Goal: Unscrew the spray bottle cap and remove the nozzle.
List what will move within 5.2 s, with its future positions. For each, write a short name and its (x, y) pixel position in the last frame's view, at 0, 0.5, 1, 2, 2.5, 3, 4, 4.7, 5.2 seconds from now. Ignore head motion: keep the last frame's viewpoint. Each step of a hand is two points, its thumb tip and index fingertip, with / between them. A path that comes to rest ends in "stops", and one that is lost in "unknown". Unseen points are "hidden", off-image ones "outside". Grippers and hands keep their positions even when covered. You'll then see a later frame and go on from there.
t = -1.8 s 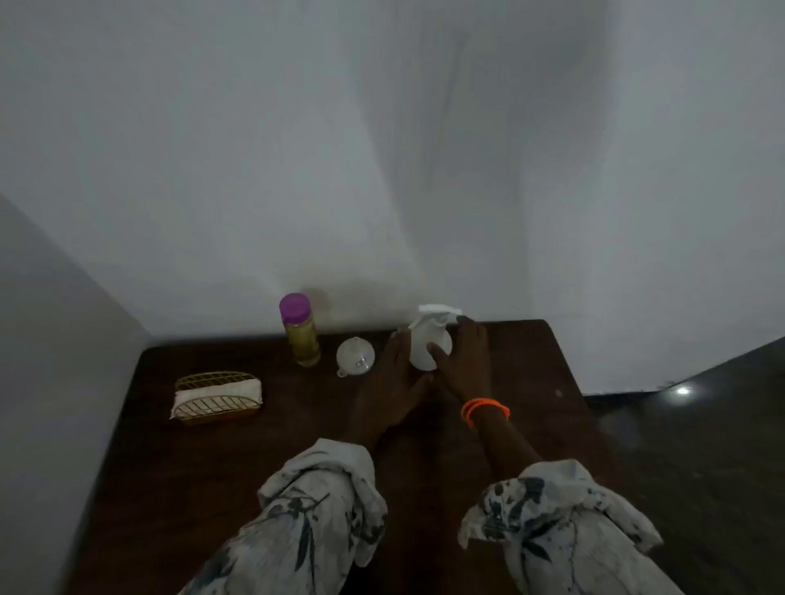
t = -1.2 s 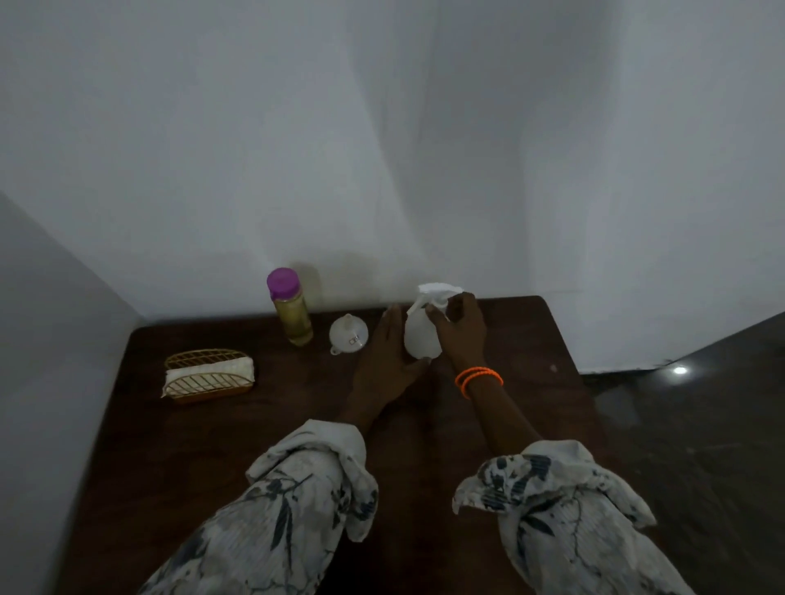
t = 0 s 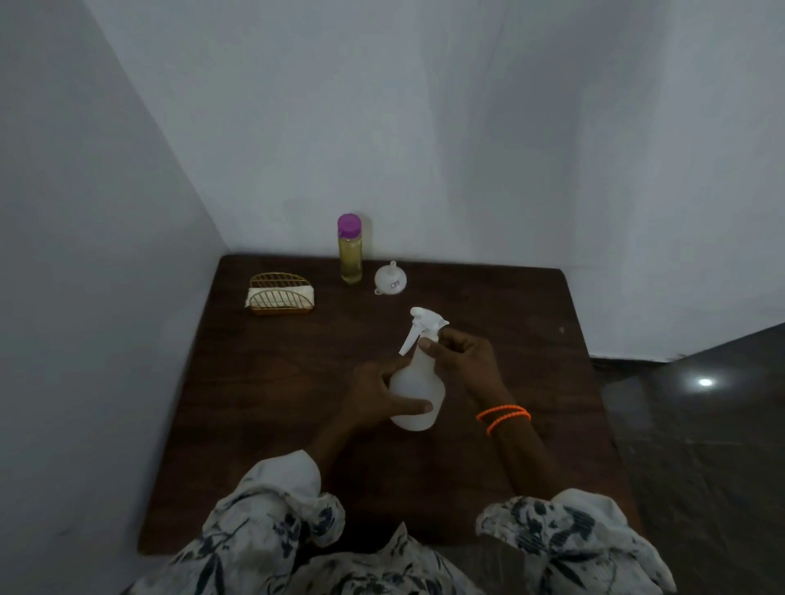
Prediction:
translucent white spray bottle body: (417, 393) (407, 394) (405, 397) (419, 413) (413, 404) (415, 408) (404, 394) stops
white spray nozzle with tube: (426, 323) (410, 322) (414, 330) (444, 331) (438, 328) (415, 330) (427, 317) (435, 319) (468, 273)
left hand: (430, 406)/(416, 365) (419, 406)/(410, 365) (417, 415)/(402, 369) (420, 424)/(421, 379) (422, 420)/(411, 370) (418, 419)/(422, 376) (409, 408)/(402, 361) (420, 417)/(401, 354) (411, 427)/(410, 368)
right hand: (423, 344)/(433, 357) (410, 339)/(420, 343) (417, 325)/(435, 312) (451, 340)/(439, 324) (413, 346)/(438, 317) (427, 323)/(416, 322) (430, 332)/(434, 320) (416, 332)/(435, 324) (460, 277)/(474, 265)

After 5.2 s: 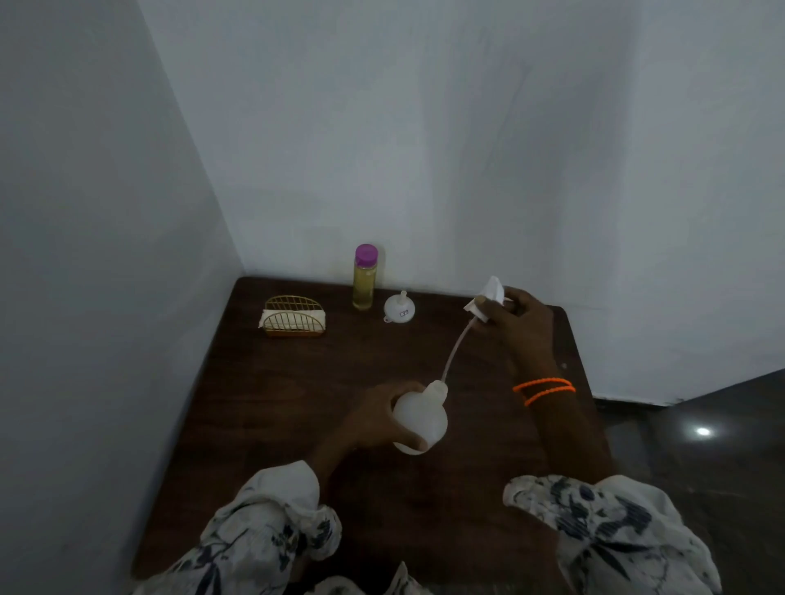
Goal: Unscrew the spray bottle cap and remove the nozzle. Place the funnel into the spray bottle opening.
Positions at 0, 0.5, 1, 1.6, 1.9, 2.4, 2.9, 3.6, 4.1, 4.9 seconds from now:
translucent white spray bottle body: (422, 417) (420, 417) (402, 419) (390, 401) (381, 397) (381, 382) (383, 385) stops
white spray nozzle with tube: (487, 298) (501, 334) (511, 333) (502, 338) (504, 337) (457, 360) (435, 368) stops
white plastic funnel: (399, 308) (399, 308) (399, 308) (399, 308) (399, 308) (399, 308) (399, 308) (399, 308) (396, 305) (416, 305)
left hand: (425, 446)/(425, 388) (423, 451)/(417, 387) (406, 451)/(402, 391) (398, 429)/(386, 377) (390, 422)/(376, 374) (394, 406)/(373, 364) (399, 407)/(369, 362) (350, 349)/(340, 334) (386, 326)/(379, 314) (398, 303)/(400, 294)
right hand: (479, 301)/(491, 292) (497, 326)/(499, 327) (508, 323)/(511, 323) (508, 332)/(498, 332) (511, 332)/(499, 330) (462, 366)/(461, 363) (438, 375)/(443, 371) (434, 336)/(438, 338) (413, 311)/(410, 310) (429, 294)/(425, 304)

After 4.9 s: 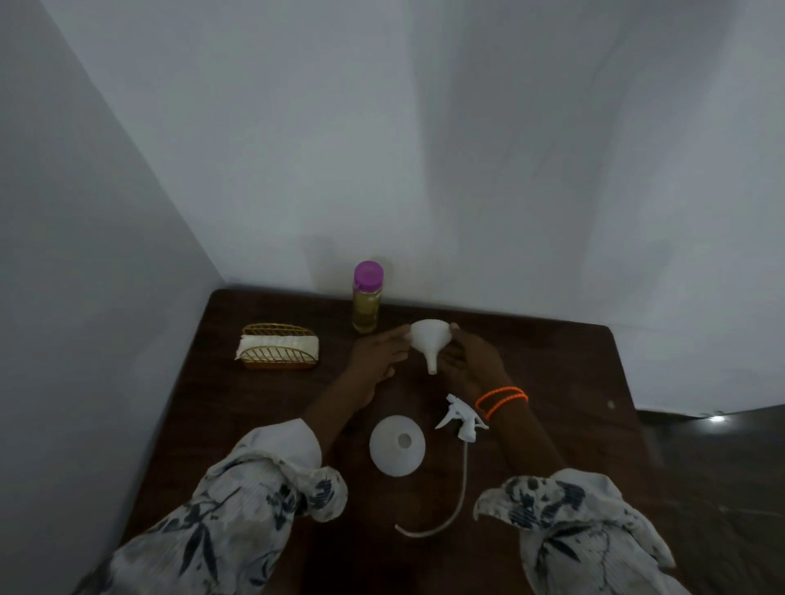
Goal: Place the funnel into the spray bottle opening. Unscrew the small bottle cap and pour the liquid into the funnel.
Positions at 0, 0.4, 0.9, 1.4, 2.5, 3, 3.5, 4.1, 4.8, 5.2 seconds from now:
white plastic funnel: (430, 339) (436, 363) (413, 421) (408, 427) (404, 434) stops
slim clear bottle of yellow liquid: (365, 308) (365, 308) (365, 308) (365, 308) (365, 308) (366, 315) (412, 318) (452, 372) (471, 400) (465, 411)
purple screw cap: (368, 275) (368, 275) (368, 275) (368, 275) (368, 275) (366, 280) (404, 250) (444, 294) (488, 324) (481, 333)
left hand: (408, 341)/(411, 329) (410, 350)/(406, 351) (382, 425)/(381, 410) (376, 432)/(373, 416) (355, 328)/(334, 310) (376, 311)/(366, 295) (419, 294)/(403, 277) (448, 302)/(447, 257) (482, 326)/(465, 293) (520, 341)/(450, 301)
right hand: (448, 328)/(442, 336) (458, 351)/(457, 349) (436, 429)/(435, 410) (431, 427)/(427, 413) (393, 343)/(401, 322) (367, 331)/(368, 303) (397, 313)/(404, 277) (441, 371)/(438, 334) (461, 402)/(468, 356) (450, 412)/(463, 362)

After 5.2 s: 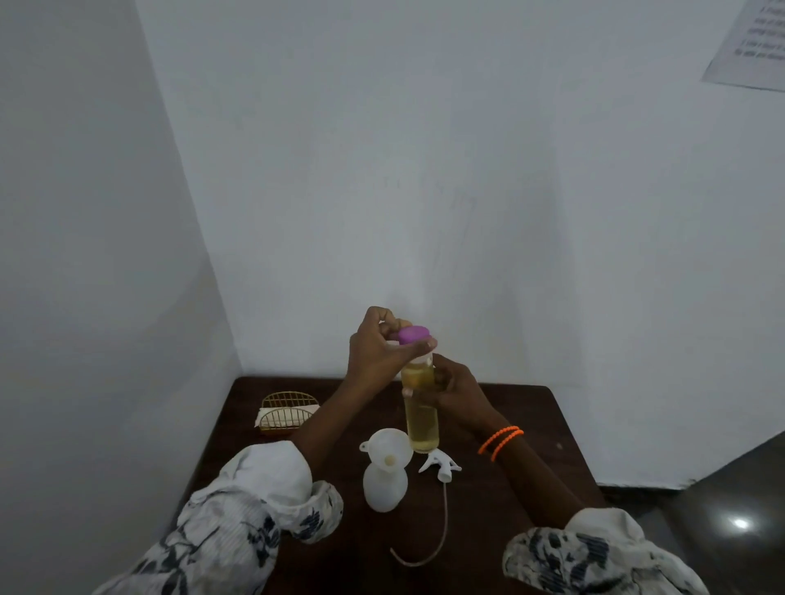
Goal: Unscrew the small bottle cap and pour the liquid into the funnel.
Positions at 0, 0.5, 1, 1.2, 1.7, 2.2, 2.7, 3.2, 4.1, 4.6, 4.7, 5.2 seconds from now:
slim clear bottle of yellow liquid: (420, 402) (423, 399) (418, 395) (414, 393) (411, 391) (411, 395) (408, 400) (411, 400) (421, 407) (422, 432) (422, 436) (421, 446)
purple screw cap: (413, 336) (412, 340) (407, 336) (407, 336) (399, 335) (398, 342) (392, 343) (394, 345) (355, 426) (337, 465) (338, 468) (345, 470)
left hand: (433, 339)/(398, 325) (428, 352)/(406, 316) (426, 342)/(408, 313) (416, 349)/(409, 312) (411, 351)/(404, 315) (402, 361)/(403, 325) (415, 351)/(409, 316) (420, 348)/(406, 334) (363, 387)/(366, 380) (360, 440)/(350, 460) (361, 448)/(354, 460) (365, 449)/(361, 456)
right hand: (407, 393)/(413, 367) (408, 396)/(413, 368) (403, 393)/(409, 367) (402, 391)/(408, 364) (396, 391)/(401, 363) (396, 395)/(401, 368) (393, 401)/(398, 372) (396, 402)/(402, 374) (409, 424)/(413, 391) (415, 456)/(412, 419) (417, 462)/(415, 423) (421, 471)/(415, 433)

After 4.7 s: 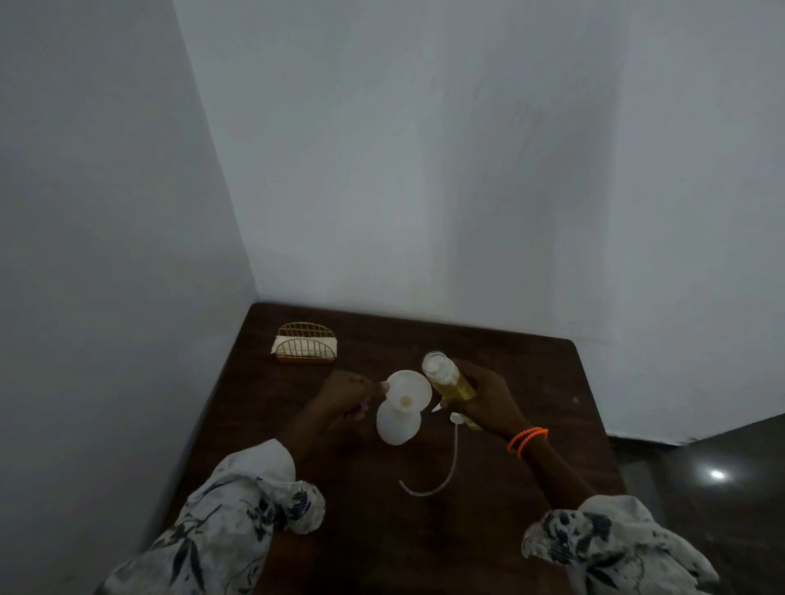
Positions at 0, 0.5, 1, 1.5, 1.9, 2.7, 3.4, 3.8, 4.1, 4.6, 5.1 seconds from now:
slim clear bottle of yellow liquid: (451, 383) (449, 392) (454, 395) (454, 394) (457, 392) (464, 387) (467, 387) (471, 384) (473, 384) (477, 382) (483, 380)
right hand: (443, 407)/(444, 369) (446, 416)/(443, 378) (453, 418)/(449, 376) (455, 417)/(454, 371) (456, 410)/(454, 367) (462, 402)/(458, 362) (468, 404)/(459, 361) (470, 399)/(460, 360) (470, 400)/(461, 361) (476, 401)/(463, 365) (479, 395)/(465, 360)

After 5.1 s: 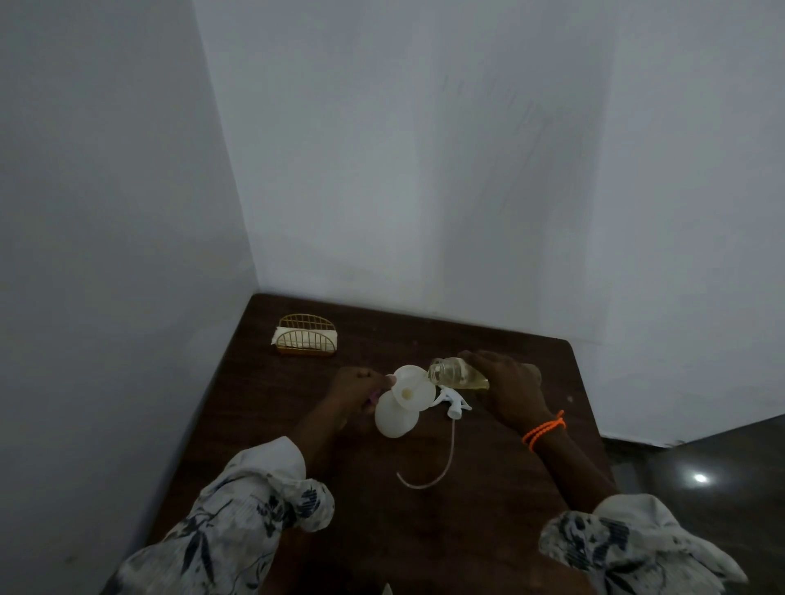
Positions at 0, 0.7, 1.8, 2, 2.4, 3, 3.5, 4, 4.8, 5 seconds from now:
right hand: (477, 390)/(463, 355) (480, 389)/(465, 352) (484, 395)/(468, 354) (483, 391)/(468, 351) (485, 388)/(467, 351) (488, 386)/(469, 348) stops

